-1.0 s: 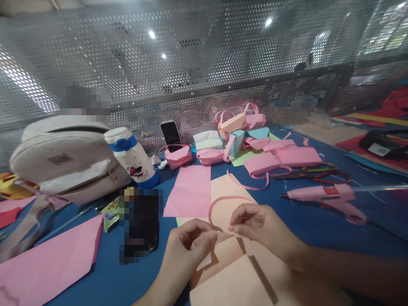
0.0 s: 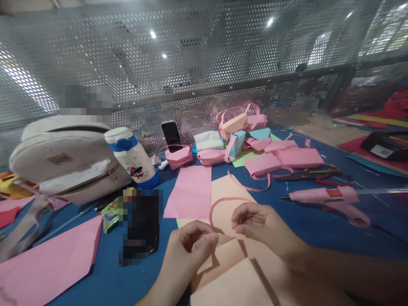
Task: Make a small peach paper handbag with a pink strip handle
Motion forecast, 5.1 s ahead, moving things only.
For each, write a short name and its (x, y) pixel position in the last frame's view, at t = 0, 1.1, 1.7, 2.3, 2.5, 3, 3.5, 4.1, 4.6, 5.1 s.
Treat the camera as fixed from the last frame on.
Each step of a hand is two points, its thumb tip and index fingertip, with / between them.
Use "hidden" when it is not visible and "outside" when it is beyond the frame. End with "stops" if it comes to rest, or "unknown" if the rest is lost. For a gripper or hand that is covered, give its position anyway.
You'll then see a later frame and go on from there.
folded peach paper bag: (230, 276) (230, 274) (230, 278) (231, 279) (232, 283) (234, 295) (233, 292) (235, 297) (233, 299) (225, 288)
left hand: (215, 234)/(214, 239) (217, 235)/(215, 241) (216, 234)/(215, 240) (217, 237)/(216, 242) (220, 236)/(219, 242) (223, 239)/(223, 245) (224, 239)/(225, 245) (225, 241)/(225, 246) (223, 274)/(227, 286) (214, 249)/(212, 262)
right hand: (232, 230)/(235, 224) (235, 228)/(238, 227) (232, 228)/(231, 220) (232, 236)/(239, 237) (231, 234)/(233, 235) (231, 236)/(237, 235) (233, 233)/(232, 236) (232, 233)/(234, 232) (228, 237)/(227, 239) (232, 254)/(222, 267)

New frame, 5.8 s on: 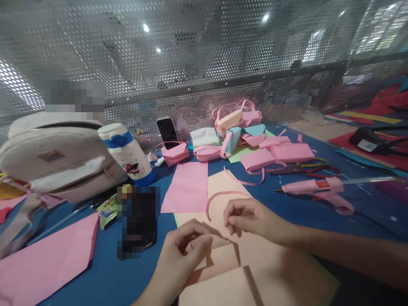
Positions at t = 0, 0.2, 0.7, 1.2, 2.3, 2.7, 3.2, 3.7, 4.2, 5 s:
left hand: (212, 233)/(211, 243) (211, 234)/(211, 244) (211, 234)/(211, 244) (212, 238)/(212, 249) (211, 235)/(211, 247) (212, 236)/(211, 247) (214, 234)/(212, 246) (218, 234)/(214, 244) stops
right hand: (225, 221)/(227, 227) (227, 218)/(229, 226) (225, 227)/(229, 227) (229, 244)/(228, 251) (235, 255)/(229, 257) (232, 253)/(224, 240) (228, 237)/(229, 231) (229, 228)/(226, 233) (227, 233)/(227, 234) (225, 234)/(225, 237)

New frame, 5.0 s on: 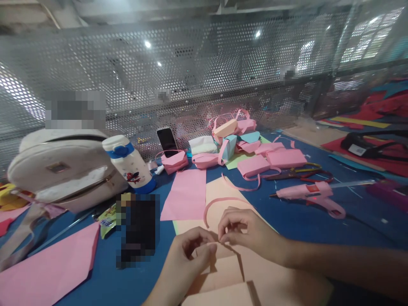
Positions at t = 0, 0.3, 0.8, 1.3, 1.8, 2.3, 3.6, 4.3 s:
left hand: (216, 243)/(215, 251) (216, 243)/(215, 250) (216, 244)/(215, 251) (216, 242)/(214, 249) (215, 241)/(213, 247) (214, 239)/(213, 247) (207, 236)/(206, 242) (212, 236)/(210, 244)

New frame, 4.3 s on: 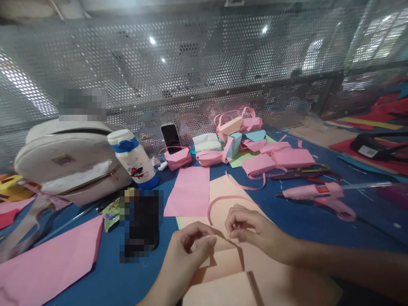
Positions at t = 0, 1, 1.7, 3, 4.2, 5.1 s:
left hand: (216, 234)/(214, 241) (215, 234)/(214, 241) (213, 232)/(212, 240) (215, 234)/(214, 241) (218, 238)/(220, 246) (219, 242)/(219, 248)
right hand: (229, 234)/(233, 240) (230, 240)/(232, 244) (226, 242)/(232, 243) (225, 239)/(228, 241) (227, 240)/(230, 243) (228, 231)/(230, 237)

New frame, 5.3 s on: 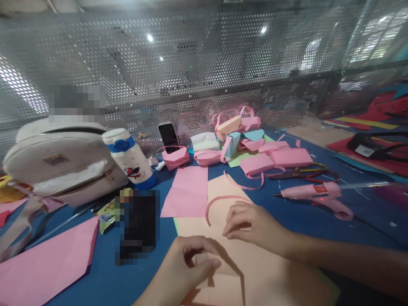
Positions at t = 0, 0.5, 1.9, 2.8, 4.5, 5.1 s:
folded peach paper bag: (220, 287) (218, 281) (215, 290) (215, 294) (216, 281) (216, 281)
left hand: (222, 261)/(220, 268) (215, 277)/(233, 278) (210, 279)/(230, 277) (213, 277)/(228, 275) unknown
right hand: (225, 234)/(224, 237) (223, 229)/(225, 237) (229, 230)/(232, 239) (216, 224)/(217, 231) (234, 241)/(241, 247) (233, 224)/(259, 232)

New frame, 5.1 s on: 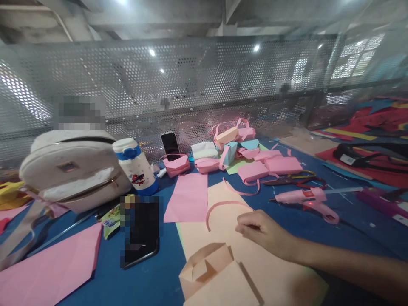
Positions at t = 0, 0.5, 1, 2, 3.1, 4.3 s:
right hand: (233, 225)/(256, 232) (230, 228)/(234, 240) (219, 236)/(227, 260) (230, 222)/(227, 225) (230, 227)/(228, 232) (231, 228)/(230, 227)

